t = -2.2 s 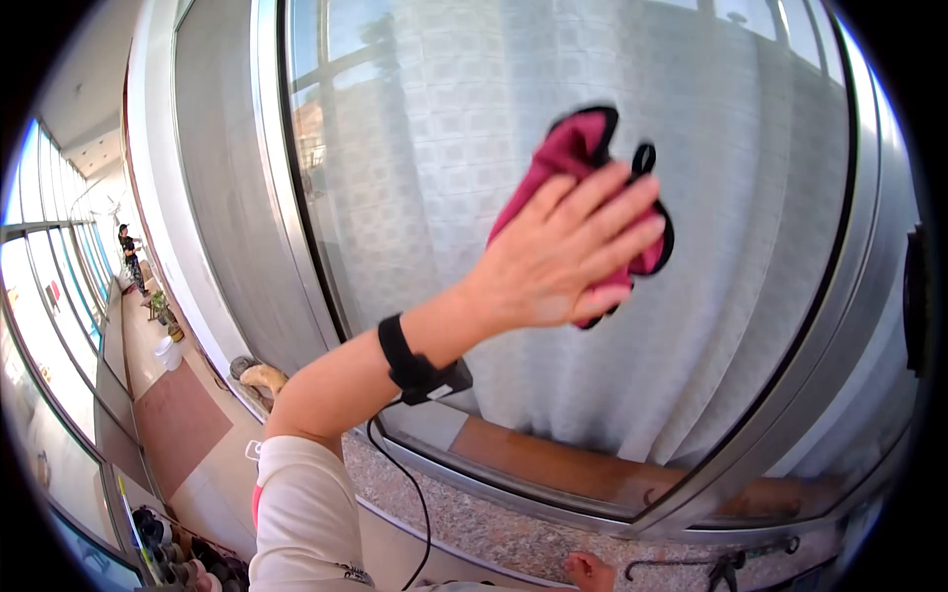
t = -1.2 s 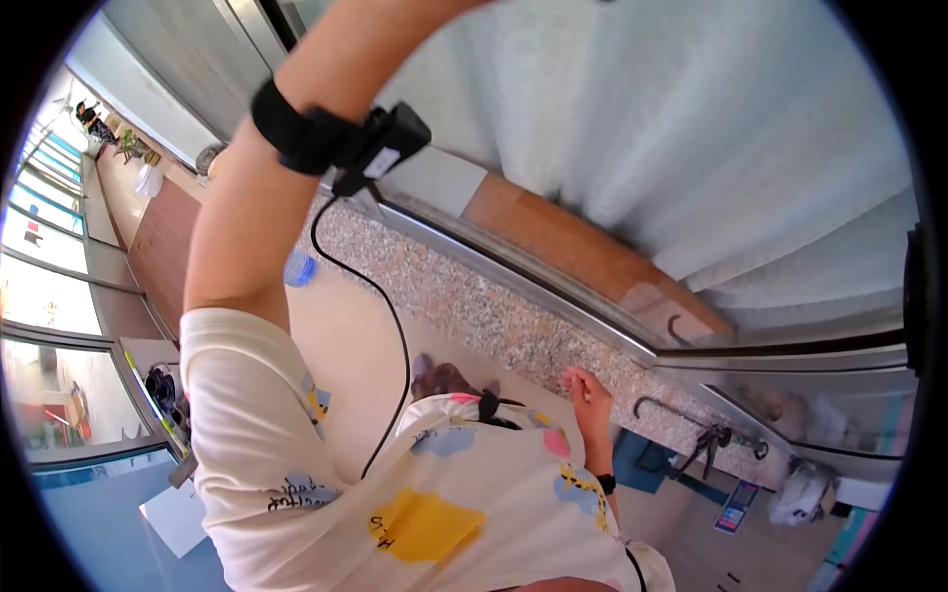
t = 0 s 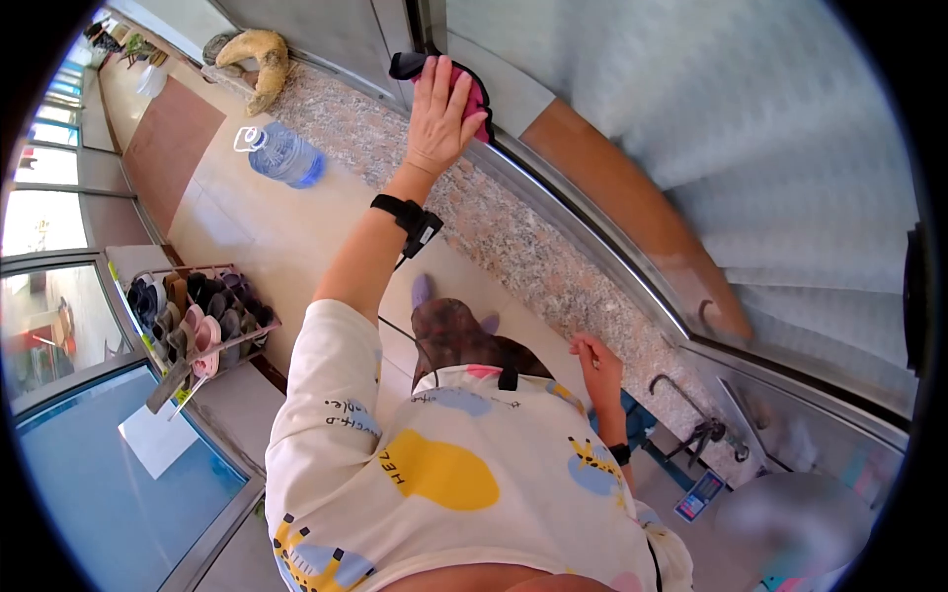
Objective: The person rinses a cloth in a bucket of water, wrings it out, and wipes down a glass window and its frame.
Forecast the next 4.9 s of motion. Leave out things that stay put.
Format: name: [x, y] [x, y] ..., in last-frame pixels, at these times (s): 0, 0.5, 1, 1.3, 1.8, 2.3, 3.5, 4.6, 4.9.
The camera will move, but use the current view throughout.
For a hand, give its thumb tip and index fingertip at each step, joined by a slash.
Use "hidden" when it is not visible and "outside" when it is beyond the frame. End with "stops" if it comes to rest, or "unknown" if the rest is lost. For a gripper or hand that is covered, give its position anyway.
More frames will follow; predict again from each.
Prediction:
pink and gray cloth with black trim: [452, 92] [543, 174] [639, 260] [438, 231] [468, 309] [684, 342] [390, 152] [399, 195] [400, 198]
left hand: [482, 108]/[460, 66] [565, 175]/[525, 155] [595, 229]/[611, 237] [452, 218]/[475, 217] [474, 296]/[511, 256] [360, 244]/[375, 229] [357, 138]/[380, 140] [341, 179]/[349, 196] [351, 194]/[349, 178]
right hand: [581, 340]/[578, 331] [582, 338]/[577, 330] [552, 318]/[547, 310] [541, 304]/[518, 281] [506, 308]/[488, 286] [691, 338]/[703, 347] [417, 156]/[410, 150] [441, 253]/[468, 234] [433, 253]/[449, 234]

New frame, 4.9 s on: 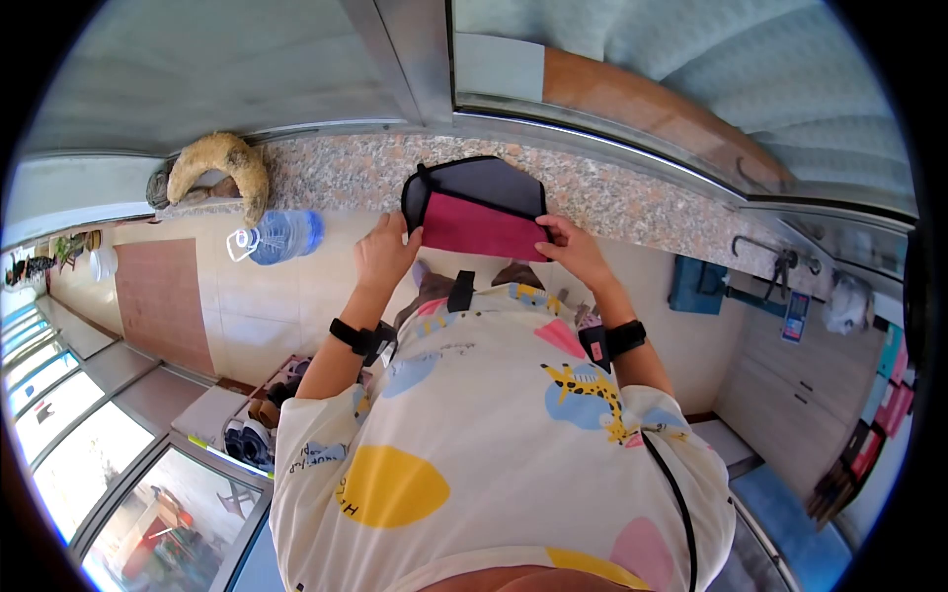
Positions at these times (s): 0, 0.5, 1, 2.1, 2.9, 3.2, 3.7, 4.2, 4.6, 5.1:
pink and gray cloth with black trim: [477, 212] [486, 204] [495, 136] [486, 180] [511, 189] [494, 194] [463, 195] [522, 181] outside hidden
left hand: [426, 234]/[411, 220] [430, 191]/[420, 183] [363, 168]/[353, 153] [435, 218]/[440, 190] [442, 228]/[447, 212] [425, 224]/[423, 212] [459, 225]/[458, 221] [447, 197]/[442, 177] [356, 252]/[358, 240] [287, 262]/[291, 253]
right hand: [538, 244]/[538, 219] [541, 234]/[550, 218] [613, 190]/[622, 175] [543, 195]/[562, 187] [578, 204]/[588, 190] [532, 207]/[539, 182] [510, 201]/[513, 191] [561, 173]/[543, 156] [436, 36]/outside unknown

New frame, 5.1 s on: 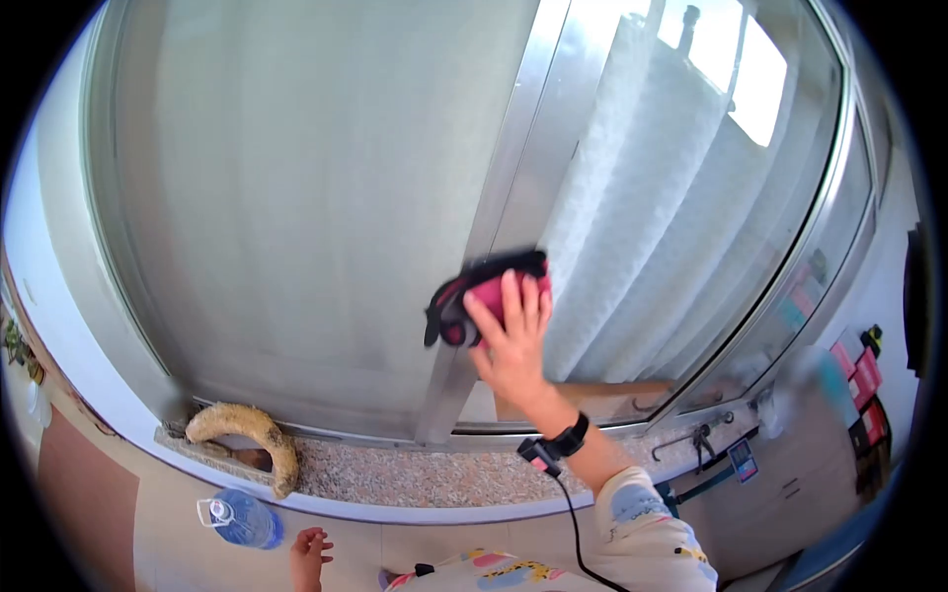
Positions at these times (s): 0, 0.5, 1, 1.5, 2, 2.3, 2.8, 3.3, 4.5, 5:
pink and gray cloth with black trim: [489, 293] [505, 230] outside outside outside outside outside [556, 56] hidden [454, 386]
left hand: [325, 537]/[327, 533] [350, 521]/[354, 517] [357, 494]/[358, 488] [416, 421]/[422, 401] [546, 280]/[568, 221] [553, 282]/[567, 215] [554, 280]/[565, 213] [484, 403]/[508, 366] [319, 527]/[308, 506] [293, 545]/[275, 520]
right hand: [487, 321]/[478, 272] [473, 313]/[477, 257] outside outside outside outside unknown

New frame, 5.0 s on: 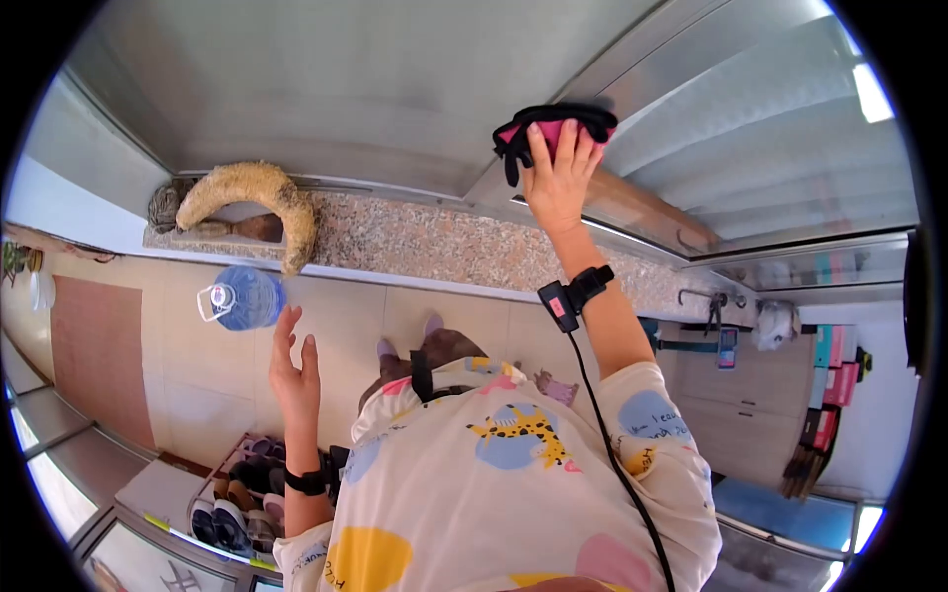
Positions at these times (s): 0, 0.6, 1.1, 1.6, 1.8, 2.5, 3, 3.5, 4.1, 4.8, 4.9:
pink and gray cloth with black trim: [555, 135] [488, 217] [512, 226] [379, 197] [409, 205] [514, 230] [539, 231] [527, 249] [537, 218] [521, 206] [510, 202]
left hand: [306, 337]/[284, 305] [511, 361]/[536, 326] [740, 428]/[743, 406] [748, 437]/[737, 425] [760, 450]/[745, 438] [714, 392]/[715, 380] [399, 386]/[394, 369] [475, 350]/[474, 335] [484, 347]/[483, 329] [497, 384]/[486, 369] [484, 399]/[472, 385]
right hand: [524, 169]/[520, 134] [501, 239]/[483, 223] [524, 248]/[512, 222] [391, 217]/[372, 197] [427, 225]/[404, 204] [522, 251]/[514, 226] [544, 249]/[528, 226] [538, 248]/[527, 232] [576, 221]/[566, 214] [532, 199]/[525, 194] [522, 193]/[514, 189]

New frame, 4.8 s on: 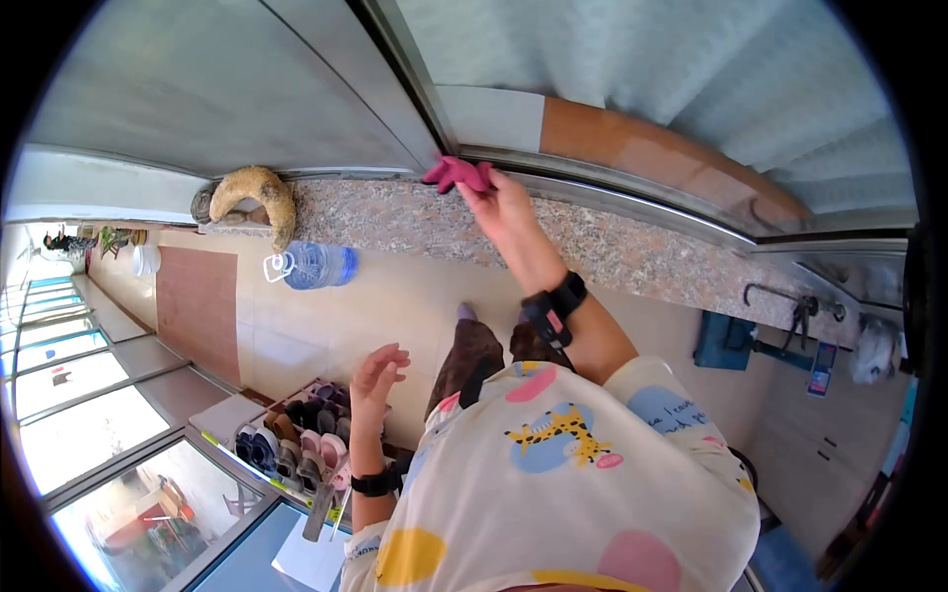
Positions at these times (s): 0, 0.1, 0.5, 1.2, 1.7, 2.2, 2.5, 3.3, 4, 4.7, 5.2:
pink and gray cloth with black trim: [459, 175] [446, 172] [598, 191] [727, 244] [719, 251] [642, 227] [606, 261] [681, 314] [679, 253] [548, 206] [724, 247]
left hand: [386, 370]/[387, 353] [374, 382]/[375, 366] [378, 345]/[384, 333] [553, 316]/[553, 302] [588, 352]/[586, 338] [562, 361]/[560, 345] [562, 305]/[551, 285] [690, 301]/[682, 289] [549, 344]/[549, 334] [469, 383]/[470, 374] [536, 346]/[535, 335]
right hand: [471, 165]/[465, 160] [460, 160]/[452, 157] [639, 193]/[620, 184] [730, 242]/[745, 236] [728, 251]/[737, 238] [629, 229]/[656, 213] [636, 270]/[617, 237] [688, 304]/[673, 281] [689, 231]/[684, 228] [567, 185]/[563, 185] [748, 243]/[743, 240]

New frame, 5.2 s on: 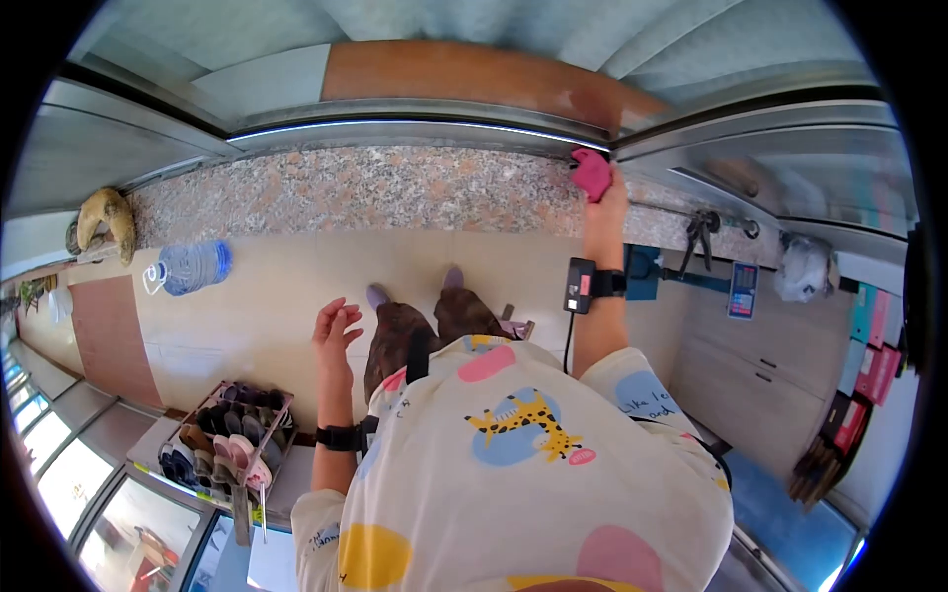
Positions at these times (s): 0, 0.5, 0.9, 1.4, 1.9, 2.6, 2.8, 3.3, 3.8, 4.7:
pink and gray cloth with black trim: [591, 172] [524, 158] [332, 147] [196, 175] [181, 227] [103, 185] hidden [202, 159] [178, 131] [167, 156]
left hand: [352, 305]/[354, 294] [317, 316]/[321, 306] [217, 322]/[221, 313] [167, 316]/[172, 307] [173, 239]/[177, 219] [125, 276]/[112, 251] [137, 311]/[127, 290] [140, 323]/[134, 302] [150, 335]/[146, 317] [147, 325]/[142, 307]
right hand: [622, 165]/[616, 162] [531, 142]/[561, 147] [318, 132]/[339, 125] [191, 167]/[203, 151] [186, 205]/[184, 200] [105, 175]/[93, 141] unknown

